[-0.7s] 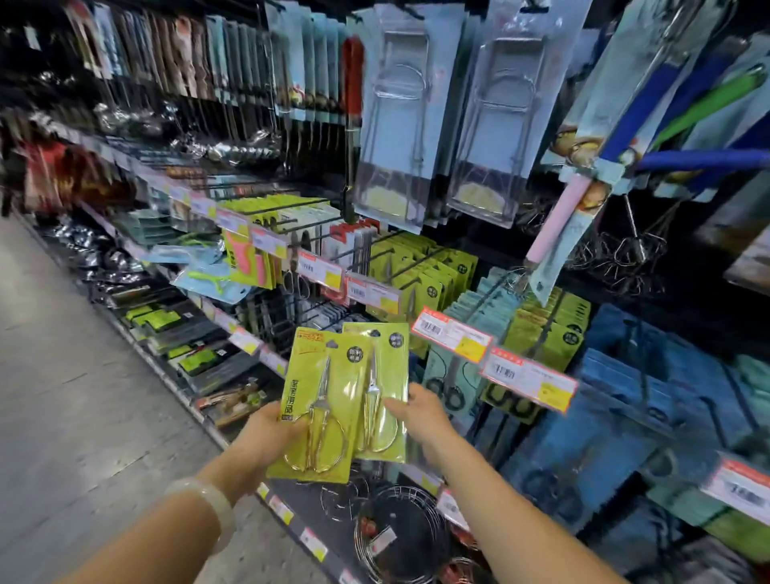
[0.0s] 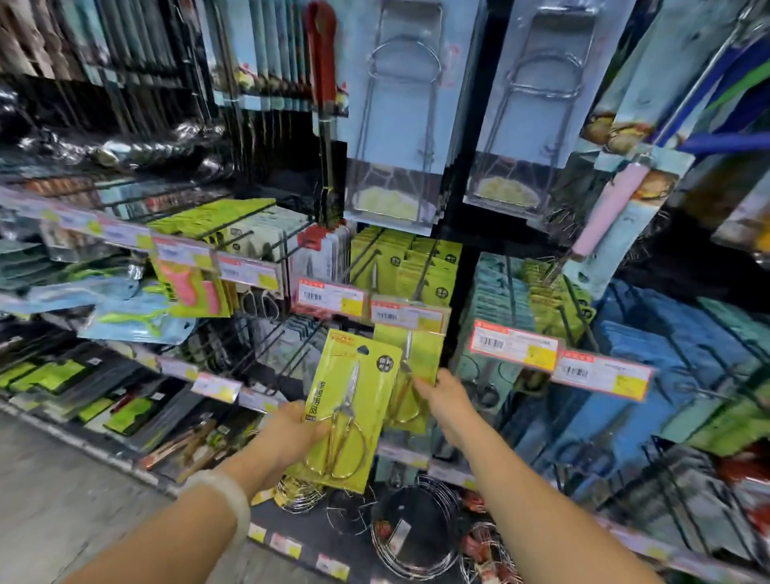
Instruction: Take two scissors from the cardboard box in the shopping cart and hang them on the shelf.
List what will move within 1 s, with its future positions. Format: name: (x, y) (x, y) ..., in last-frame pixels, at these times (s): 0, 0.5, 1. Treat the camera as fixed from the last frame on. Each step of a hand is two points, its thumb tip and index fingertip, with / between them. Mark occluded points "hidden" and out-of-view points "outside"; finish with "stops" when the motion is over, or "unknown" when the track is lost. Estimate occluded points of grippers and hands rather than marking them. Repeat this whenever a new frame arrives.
gold scissors on yellow-green card: (345, 411) (371, 417) (394, 363)
gold scissors on yellow-green card: (407, 371) (406, 335) hidden
left hand: (331, 425)/(330, 417) (357, 429)/(352, 419) (378, 369)/(362, 359)
right hand: (413, 376)/(420, 371) (384, 428)/(393, 427) (417, 371)/(420, 371)

